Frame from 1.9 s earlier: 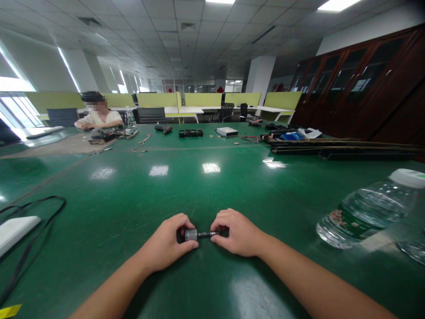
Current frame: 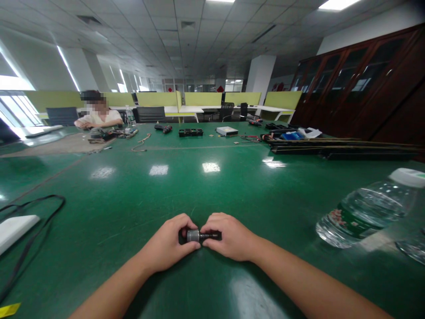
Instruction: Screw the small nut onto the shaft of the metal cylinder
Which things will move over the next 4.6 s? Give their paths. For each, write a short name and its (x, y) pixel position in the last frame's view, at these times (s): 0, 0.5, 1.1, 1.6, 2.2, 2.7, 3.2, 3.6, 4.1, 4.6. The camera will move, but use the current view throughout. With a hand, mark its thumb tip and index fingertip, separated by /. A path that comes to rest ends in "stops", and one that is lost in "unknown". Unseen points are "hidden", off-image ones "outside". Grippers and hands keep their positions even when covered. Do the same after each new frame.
black coil spring: (211, 236) (211, 235) (212, 236) (222, 231) (225, 226) (211, 235) stops
right hand: (205, 244)/(201, 237) (206, 243)/(202, 238) (208, 245)/(207, 239) (217, 237)/(217, 234) (222, 232)/(223, 230) (209, 243)/(203, 235) (206, 240)/(201, 236) (204, 244)/(199, 238) (204, 242)/(200, 238) (209, 243)/(203, 240)

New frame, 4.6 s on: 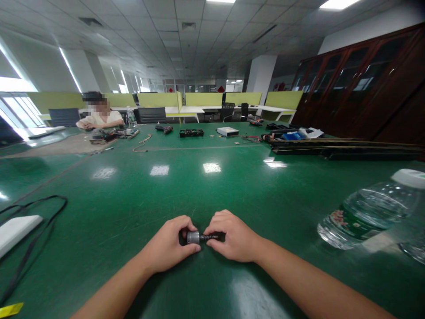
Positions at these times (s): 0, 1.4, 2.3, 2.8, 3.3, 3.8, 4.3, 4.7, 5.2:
black coil spring: (213, 237) (227, 229) (221, 230) (222, 232) (211, 237) stops
right hand: (210, 243)/(204, 240) (224, 235)/(223, 232) (217, 239)/(213, 232) (214, 244)/(210, 233) (212, 242)/(204, 233) (206, 244)/(201, 236) (205, 244)/(201, 240) stops

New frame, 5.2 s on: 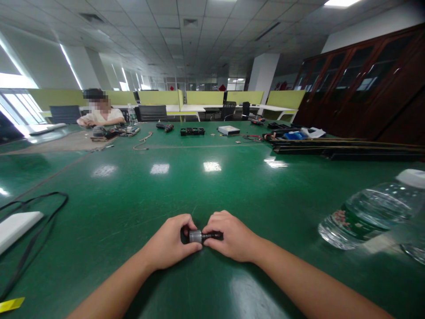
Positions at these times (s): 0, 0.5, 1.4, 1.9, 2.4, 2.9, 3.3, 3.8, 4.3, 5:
black coil spring: (212, 235) (213, 235) (215, 235) (222, 232) (228, 232) (213, 235) (215, 234) (214, 237) stops
right hand: (206, 243)/(202, 238) (207, 243)/(205, 239) (210, 243)/(211, 239) (216, 240)/(217, 238) (226, 237)/(226, 235) (210, 243)/(207, 239) (210, 242)/(205, 238) (209, 246)/(205, 240) (210, 245)/(207, 240) (214, 244)/(210, 241)

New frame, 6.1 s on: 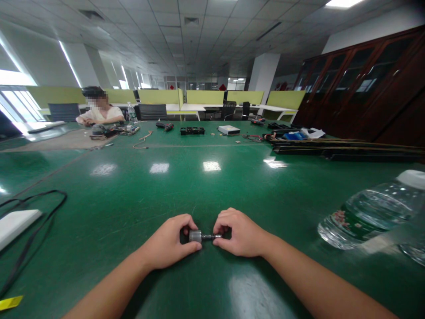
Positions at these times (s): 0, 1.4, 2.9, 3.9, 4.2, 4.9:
black coil spring: (221, 236) (212, 236) (212, 233) (208, 233) (211, 230) (212, 233)
left hand: (199, 246)/(195, 237) (198, 245)/(198, 233) (198, 241)/(199, 233) (198, 238)/(196, 232) stops
right hand: (216, 243)/(218, 239) (213, 242)/(206, 236) (206, 240)/(204, 236) (205, 241)/(202, 233) (207, 239)/(204, 231) (207, 239)/(206, 234)

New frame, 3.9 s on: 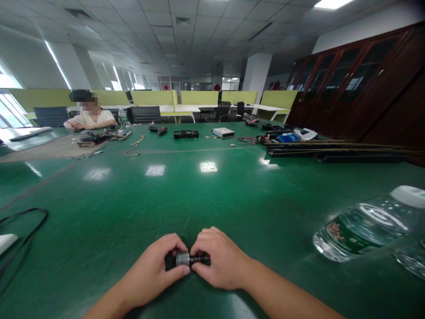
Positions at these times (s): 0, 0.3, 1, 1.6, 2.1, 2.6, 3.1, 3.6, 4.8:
black coil spring: (200, 259) (203, 255) (204, 258) (204, 259) (207, 259) (210, 259) (214, 255) (219, 250) (204, 259)
right hand: (196, 269)/(193, 260) (198, 267)/(195, 257) (199, 267)/(197, 261) (202, 267)/(200, 261) (204, 267)/(202, 262) (206, 267)/(205, 261) (212, 264)/(210, 260) (218, 257)/(217, 253) (198, 268)/(195, 261)

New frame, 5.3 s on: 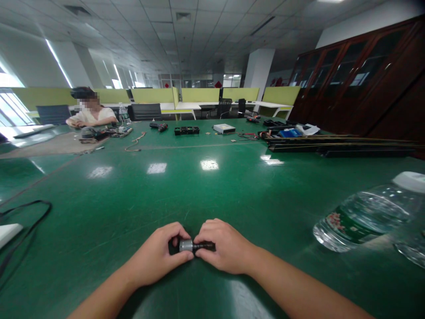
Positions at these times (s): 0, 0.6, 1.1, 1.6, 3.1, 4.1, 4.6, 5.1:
black coil spring: (204, 245) (206, 245) (206, 246) (207, 246) (212, 244) (215, 238) (202, 244) (205, 244)
right hand: (198, 255)/(194, 248) (200, 255)/(197, 249) (202, 253)/(198, 250) (205, 254)/(200, 250) (207, 253)/(207, 248) (213, 245)/(213, 242) (205, 250)/(195, 241) (202, 252)/(197, 246)

